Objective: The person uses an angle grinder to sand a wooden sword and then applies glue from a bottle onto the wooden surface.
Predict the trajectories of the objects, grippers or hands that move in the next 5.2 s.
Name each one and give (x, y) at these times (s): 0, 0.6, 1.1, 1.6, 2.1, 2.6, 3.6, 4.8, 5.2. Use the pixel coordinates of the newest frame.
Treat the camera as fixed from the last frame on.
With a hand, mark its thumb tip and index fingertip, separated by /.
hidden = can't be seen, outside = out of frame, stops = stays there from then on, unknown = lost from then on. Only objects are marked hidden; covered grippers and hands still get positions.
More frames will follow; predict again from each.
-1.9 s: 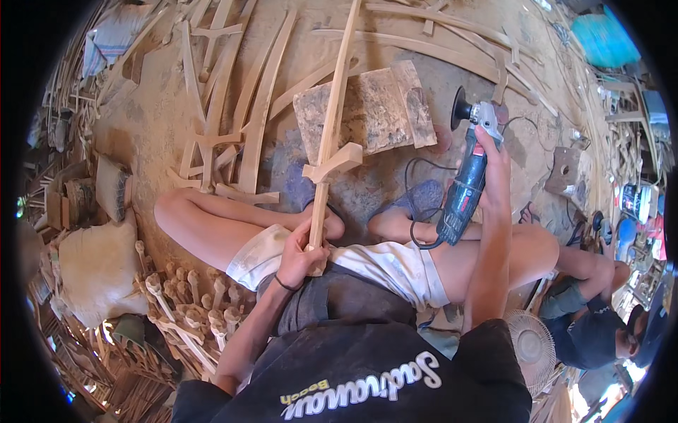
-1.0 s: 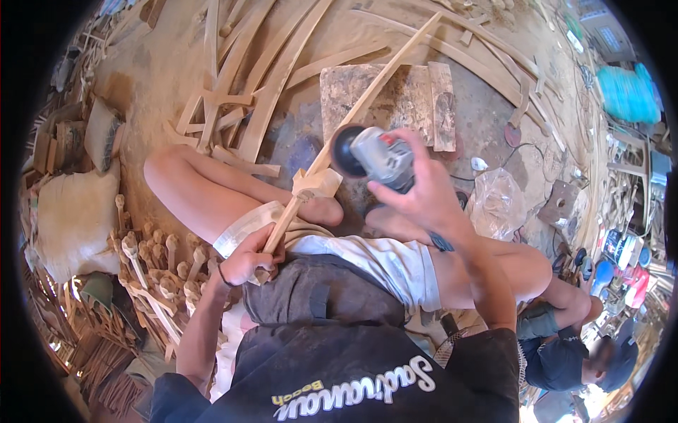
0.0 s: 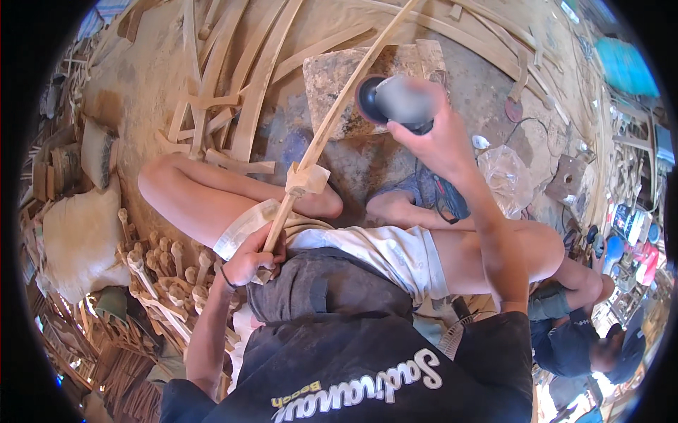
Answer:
wooden sword: (319, 141) (316, 142) (334, 135) (267, 48) outside outside (179, 6) (146, 81) (168, 54)
angle grinder: (409, 108) (411, 107) (477, 152) (505, 143) (509, 142) (512, 151) (541, 152) (513, 137) (509, 136)
left hand: (275, 264)/(284, 243) (277, 265)/(284, 243) (292, 278)/(272, 219) (96, 255)/(93, 198) unknown
right hand: (394, 125)/(420, 88) (401, 120)/(429, 85) (465, 123)/(492, 114) (505, 116)/(525, 115) (508, 122)/(533, 121) (478, 147)/(549, 108) (510, 139)/(586, 124) (498, 121)/(553, 103) (492, 122)/(537, 104)

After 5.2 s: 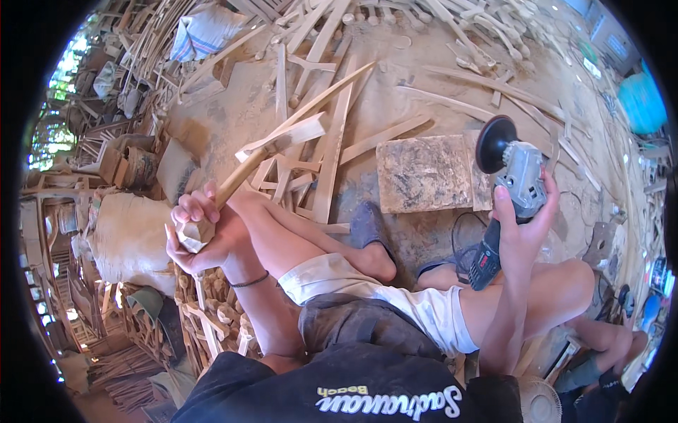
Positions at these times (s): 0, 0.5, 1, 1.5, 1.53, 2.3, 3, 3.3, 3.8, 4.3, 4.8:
wooden sword: (297, 118) (306, 143) (306, 141) (331, 118) (335, 116) (418, 118) (318, 47) (348, 79) (420, 88) (414, 93) (406, 108)
angle grinder: (517, 198) (418, 202) (397, 185) (475, 194) (476, 194) (464, 181) (552, 155) (539, 165) (450, 145) (454, 138) (442, 134)
left hand: (167, 236)/(183, 222) (161, 248)/(173, 245) (160, 252)/(173, 246) (221, 244)/(260, 208) (239, 246)/(278, 209) (380, 222)/(384, 209) (297, 70)/(291, 49) (313, 142)/(296, 101) (347, 202)/(343, 149) (343, 214)/(333, 153) (335, 217)/(338, 152)
right hand: (502, 189)/(538, 170) (399, 208)/(425, 174) (376, 190)/(406, 158) (449, 195)/(500, 152) (449, 197)/(502, 154) (438, 189)/(495, 137) (518, 146)/(585, 96) (503, 159)/(577, 115) (429, 163)/(476, 100) (431, 160)/(478, 100) (420, 158)/(469, 94)

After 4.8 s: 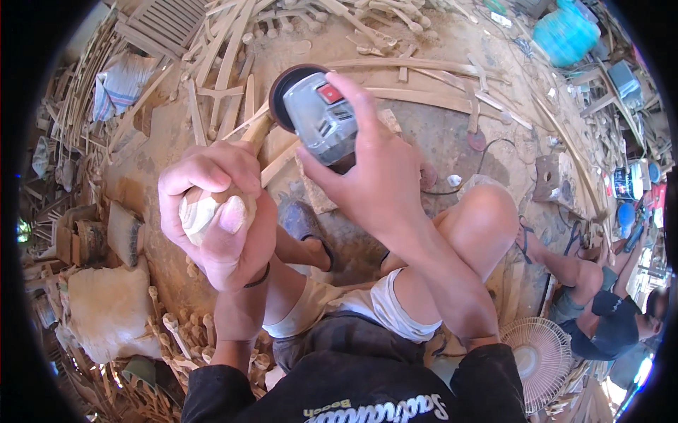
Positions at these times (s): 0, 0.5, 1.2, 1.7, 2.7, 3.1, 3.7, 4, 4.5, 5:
wooden sword: (262, 118) (270, 112) (277, 113) (283, 112) (279, 116) (272, 91) (245, 109) (257, 120) (249, 130) (258, 124)
angle grinder: (325, 125) (323, 123) (332, 118) (339, 115) (327, 121) (410, 101) (371, 111) (319, 124) (305, 129) (316, 124)
left hand: (232, 226)/(218, 173) (211, 223)/(202, 170) (220, 231)/(209, 173) (211, 219)/(201, 169) (211, 214)/(197, 163) (171, 209)/(160, 149) (199, 183)/(172, 172) (244, 213)/(207, 189) (244, 219)/(213, 191) (241, 221)/(211, 194)
right hand: (312, 153)/(341, 80) (314, 152)/(340, 83) (319, 145)/(347, 78) (331, 142)/(356, 79) (316, 150)/(340, 82) (387, 115)/(435, 59) (344, 133)/(390, 66) (307, 154)/(334, 83) (299, 160)/(317, 96) (304, 151)/(324, 87)

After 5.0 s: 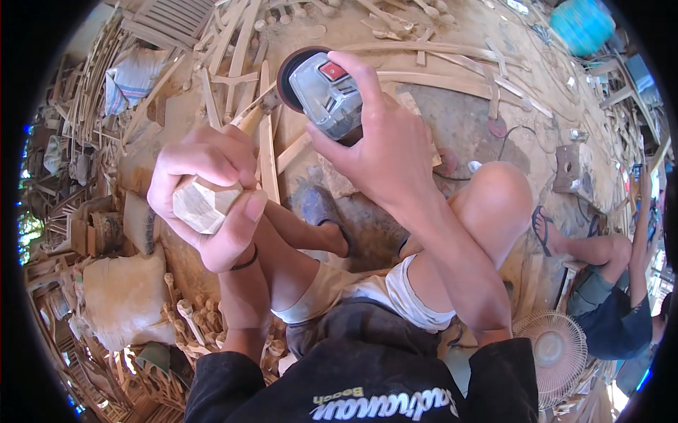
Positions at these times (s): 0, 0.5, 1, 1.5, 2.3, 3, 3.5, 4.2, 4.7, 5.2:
wooden sword: (266, 99) (259, 108) (268, 104) (280, 101) (272, 106) (274, 107) (273, 107) (267, 98) (257, 97) (234, 99)
angle grinder: (331, 103) (317, 108) (319, 101) (327, 97) (332, 99) (326, 99) (328, 100) (351, 86) (374, 79) (382, 75)
left hand: (249, 203)/(216, 175) (249, 202)/(216, 167) (241, 212)/(206, 182) (246, 214)/(210, 178) (250, 209)/(210, 169) (244, 213)/(209, 178) (243, 214)/(211, 179) (233, 206)/(198, 169) (224, 207)/(189, 174) (143, 184)/(134, 142)
right hand: (319, 131)/(338, 65) (312, 137)/(331, 69) (312, 131)/(333, 63) (311, 125)/(335, 58) (315, 127)/(339, 61) (314, 127)/(337, 62) (317, 128)/(338, 64) (337, 110)/(365, 50) (355, 100)/(388, 43) (355, 94)/(398, 38)

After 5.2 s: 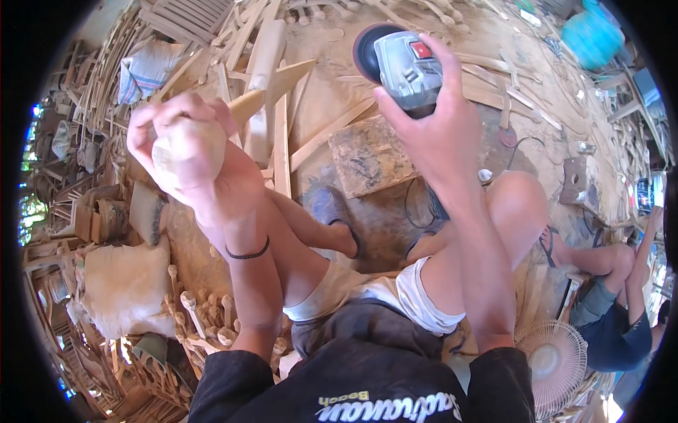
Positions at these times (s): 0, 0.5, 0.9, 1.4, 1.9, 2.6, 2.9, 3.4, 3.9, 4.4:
wooden sword: (275, 84) (286, 88) (292, 89) (306, 94) (303, 79) (292, 70) (294, 69) (299, 79) (295, 74) (297, 81)
angle grinder: (409, 78) (336, 104) (334, 106) (334, 91) (390, 94) (366, 94) (334, 94) (321, 84) (325, 88) (316, 80)
left hand: (174, 155)/(167, 113) (152, 152)/(190, 92) (162, 167)/(215, 92) (225, 145)/(244, 85) (183, 139)/(191, 81) (220, 107)/(184, 74) (231, 130)/(185, 79) (274, 145)/(214, 82) (255, 130)/(203, 82) (295, 157)/(224, 91)
right hand: (383, 93)/(425, 45) (331, 134)/(349, 64) (332, 142)/(343, 67) (327, 126)/(347, 55) (375, 119)/(408, 57) (354, 125)/(381, 59) (329, 127)/(348, 60) (317, 123)/(333, 55) (318, 124)/(336, 59) (310, 119)/(327, 51)

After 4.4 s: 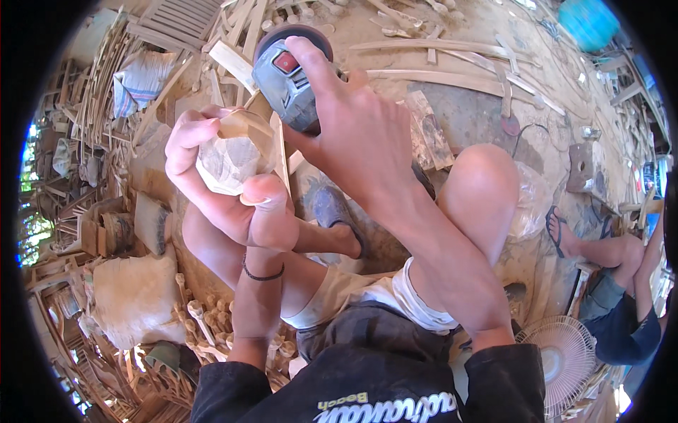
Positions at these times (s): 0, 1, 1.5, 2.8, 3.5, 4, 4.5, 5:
wooden sword: (257, 97) (330, 164) (344, 155) (277, 192) (271, 185) (271, 183) (270, 178) (270, 173)
angle grinder: (292, 87) (486, 171) (505, 205) (378, 194) (383, 191) stops
left hand: (257, 187)/(189, 117) (390, 251)/(366, 230) (332, 122)/(316, 132) (219, 187)/(219, 194) (219, 177)/(213, 190) (219, 175)/(211, 188) (219, 173)/(215, 188) (222, 167)/(212, 180)
right hand: (291, 128)/(301, 54) (467, 152)/(515, 124) (498, 184)/(536, 178) (361, 197)/(387, 166) (368, 192)/(394, 168) (370, 190)/(397, 168) (364, 193)/(392, 170) (365, 193)/(393, 168)

